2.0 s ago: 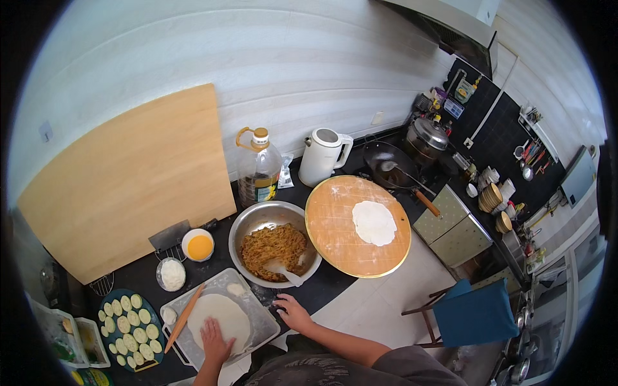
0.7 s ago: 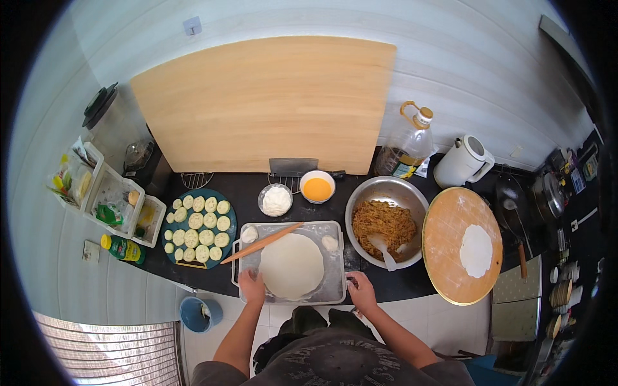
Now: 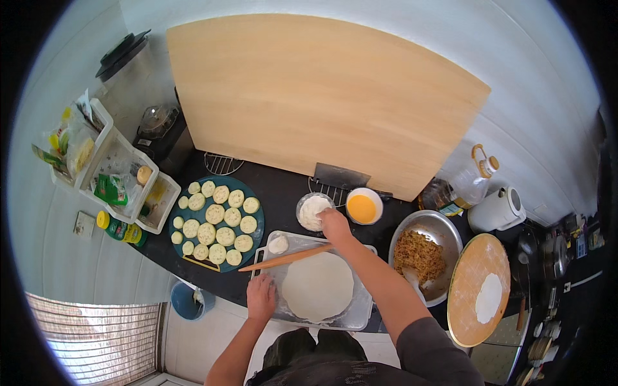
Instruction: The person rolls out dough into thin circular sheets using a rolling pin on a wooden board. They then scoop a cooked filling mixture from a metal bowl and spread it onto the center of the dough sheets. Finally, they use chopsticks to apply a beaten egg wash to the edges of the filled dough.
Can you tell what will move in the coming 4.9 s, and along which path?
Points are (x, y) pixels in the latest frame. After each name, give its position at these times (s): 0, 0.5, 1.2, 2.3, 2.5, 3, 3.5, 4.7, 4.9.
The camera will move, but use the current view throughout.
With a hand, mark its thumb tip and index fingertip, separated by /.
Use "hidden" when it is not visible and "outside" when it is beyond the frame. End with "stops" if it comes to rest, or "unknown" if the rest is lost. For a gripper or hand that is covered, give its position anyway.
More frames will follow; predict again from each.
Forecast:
wooden rolling pin: (287, 259) (287, 259) (287, 259) (287, 259) (287, 259) (287, 259) (296, 258) (328, 283) (325, 283)
left hand: (274, 290)/(272, 279) (268, 298)/(267, 289) (283, 309)/(282, 287) (340, 319)/(346, 297) (306, 327)/(311, 305) (272, 283)/(266, 263) (270, 281)/(266, 274) (296, 293)/(286, 291) (293, 289)/(285, 290)
right hand: (321, 220)/(319, 218) (316, 228)/(315, 224) (316, 316)/(314, 294) (354, 307)/(353, 293) (332, 291)/(337, 272) (334, 316)/(330, 295) (300, 306)/(290, 289) (342, 311)/(347, 297) (342, 312)/(346, 299)

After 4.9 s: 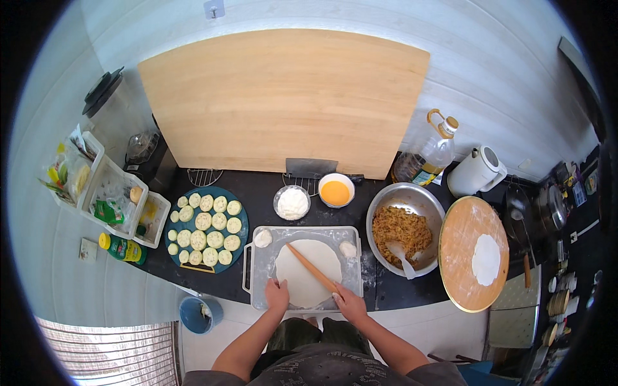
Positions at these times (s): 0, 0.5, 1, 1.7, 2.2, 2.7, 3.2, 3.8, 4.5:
wooden rolling pin: (314, 270) (314, 270) (344, 263) (464, 269) (491, 282) (485, 272) (472, 266) (486, 274) (493, 272)
large round dough sheet: (307, 273) (315, 265) (341, 264) (462, 269) (495, 279) (489, 269) (469, 264) (479, 264) (483, 264)
smaller uneven dough sheet: (486, 260) (486, 260) (486, 260) (486, 260) (482, 259) (454, 236) (460, 230) stops
left hand: (286, 282)/(279, 284) (295, 266)/(293, 261) (318, 255)/(321, 252) (448, 259)/(446, 260) (464, 251)/(459, 246) (434, 220)/(430, 219) (458, 238)/(454, 243) (461, 253)/(458, 251) (475, 283)/(481, 265)
right hand: (336, 296)/(337, 283) (337, 292)/(331, 292) (372, 298)/(363, 295) (470, 304)/(464, 303) (492, 310)/(487, 308) (490, 301)/(484, 301) (480, 295)/(473, 294) (486, 294)/(495, 282) (492, 297)/(501, 287)

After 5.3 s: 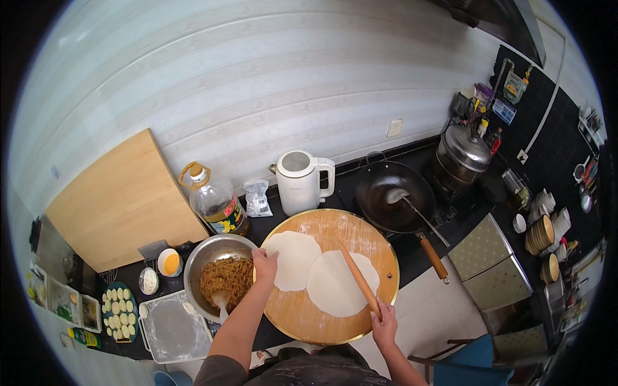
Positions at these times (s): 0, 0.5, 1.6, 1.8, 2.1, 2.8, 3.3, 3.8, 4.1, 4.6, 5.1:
wooden rolling pin: (361, 282) (360, 284) (356, 284) (359, 281) (356, 284) (364, 282) (368, 280) (365, 283) (364, 286) (361, 288) (351, 288)
smaller uneven dough sheet: (293, 261) (299, 248) (297, 253) (298, 254) (299, 254) (296, 246) stops
left hand: (276, 254)/(262, 249) (283, 229)/(277, 218) (305, 282)/(298, 270) (280, 266)/(270, 255) (277, 251)/(268, 248) (277, 228)/(270, 221) (307, 280)/(300, 277) (314, 287)/(311, 289) (324, 298)/(320, 300) (333, 307)/(332, 308) (322, 308)/(320, 307)

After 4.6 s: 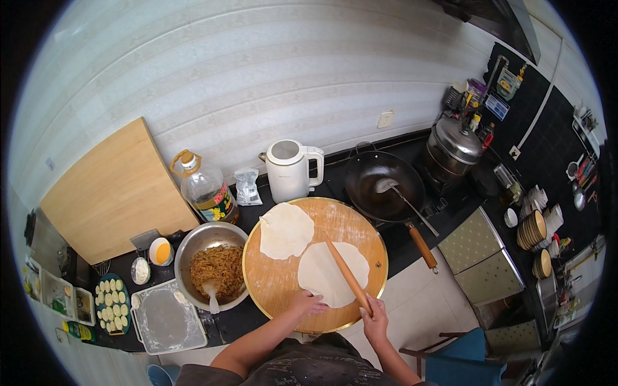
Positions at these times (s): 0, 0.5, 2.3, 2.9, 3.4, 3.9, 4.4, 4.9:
wooden rolling pin: (349, 276) (338, 276) (160, 314) (159, 313) (159, 313) (158, 321) stops
translucent plastic rice paddle: (211, 295) (211, 295) (215, 286) (224, 288) (230, 273) (224, 280) (225, 287) (229, 291)
left hand: (322, 296)/(321, 297) (311, 296)/(309, 295) (178, 323)/(166, 321) (175, 320)/(163, 317) (175, 320)/(163, 315) (181, 313)/(176, 309) (212, 301)/(213, 302) (213, 300)/(212, 301)
right hand: (362, 311)/(367, 296) (357, 310)/(361, 296) (227, 300)/(221, 291) (230, 294)/(236, 288) (234, 280)/(239, 276) (230, 296)/(234, 286) (235, 313)/(236, 301) (238, 313)/(242, 302)

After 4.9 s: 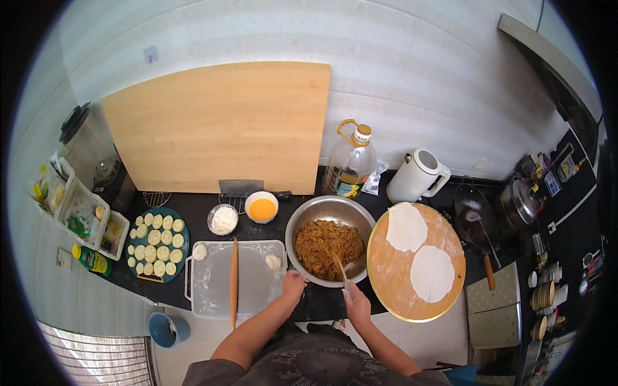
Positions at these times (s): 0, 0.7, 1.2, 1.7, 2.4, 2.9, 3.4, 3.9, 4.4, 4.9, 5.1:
translucent plastic rice paddle: (341, 269) (352, 262) (325, 262) (326, 255) (337, 264) (330, 265) (330, 269) (327, 265) (333, 265) (344, 259) (346, 259)
right hand: (347, 293)/(352, 283) (358, 280)/(360, 273) (330, 278)/(334, 269) (333, 271)/(336, 261) (342, 277)/(346, 268) (338, 273)/(339, 267) (340, 270)/(338, 270) (336, 265)/(335, 271) (346, 265)/(344, 273) (357, 262)/(354, 271) (360, 263)/(356, 272)

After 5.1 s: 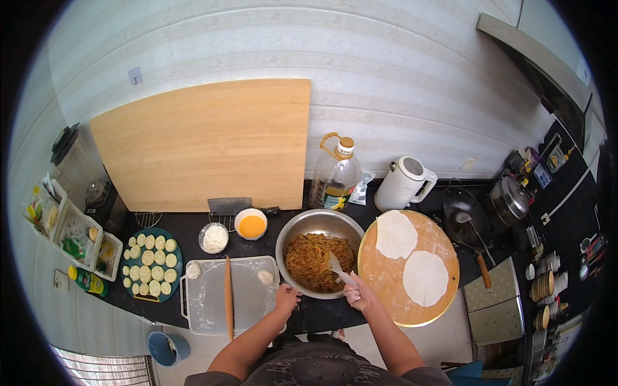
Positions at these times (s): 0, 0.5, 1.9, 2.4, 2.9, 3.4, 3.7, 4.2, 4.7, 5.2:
translucent plastic rice paddle: (338, 269) (352, 268) (430, 281) (445, 278) (441, 280) (439, 273) (424, 281) (429, 295) (438, 282) (442, 282)
left hand: (297, 287)/(294, 289) (294, 273)/(286, 268) (383, 287)/(384, 280) (402, 297)/(407, 286) stops
right hand: (352, 272)/(349, 281) (368, 272)/(368, 288) (438, 300)/(437, 294) (449, 294)/(449, 288) (451, 293)/(446, 291) (446, 285)/(442, 283) (434, 292)/(429, 292) (441, 305)/(435, 306) (452, 290)/(445, 295) (454, 292)/(448, 296)

